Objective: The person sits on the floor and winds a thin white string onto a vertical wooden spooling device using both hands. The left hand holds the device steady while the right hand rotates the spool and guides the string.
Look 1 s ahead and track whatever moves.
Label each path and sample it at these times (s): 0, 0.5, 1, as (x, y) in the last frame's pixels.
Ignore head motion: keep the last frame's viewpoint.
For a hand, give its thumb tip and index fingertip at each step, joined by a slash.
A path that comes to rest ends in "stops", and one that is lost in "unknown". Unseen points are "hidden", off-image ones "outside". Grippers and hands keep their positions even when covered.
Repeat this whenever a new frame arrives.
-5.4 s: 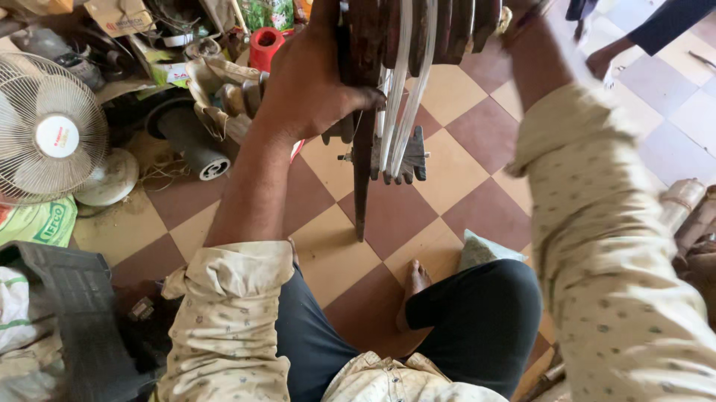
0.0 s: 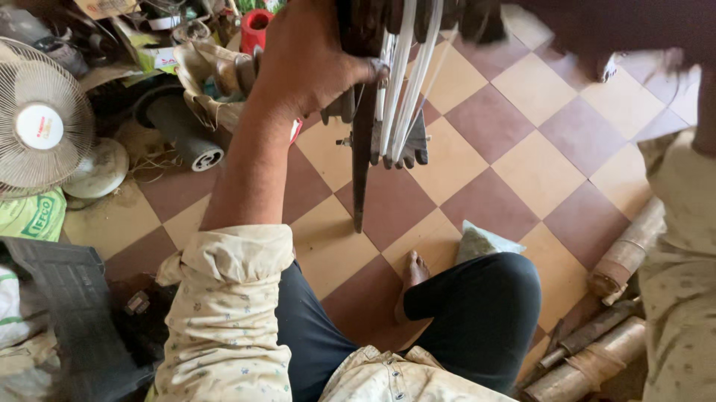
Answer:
thin white string: hidden (405, 83) (408, 173)
left hand: (378, 69)/(354, 12) (365, 81)/(348, 27) (360, 60)/(351, 30)

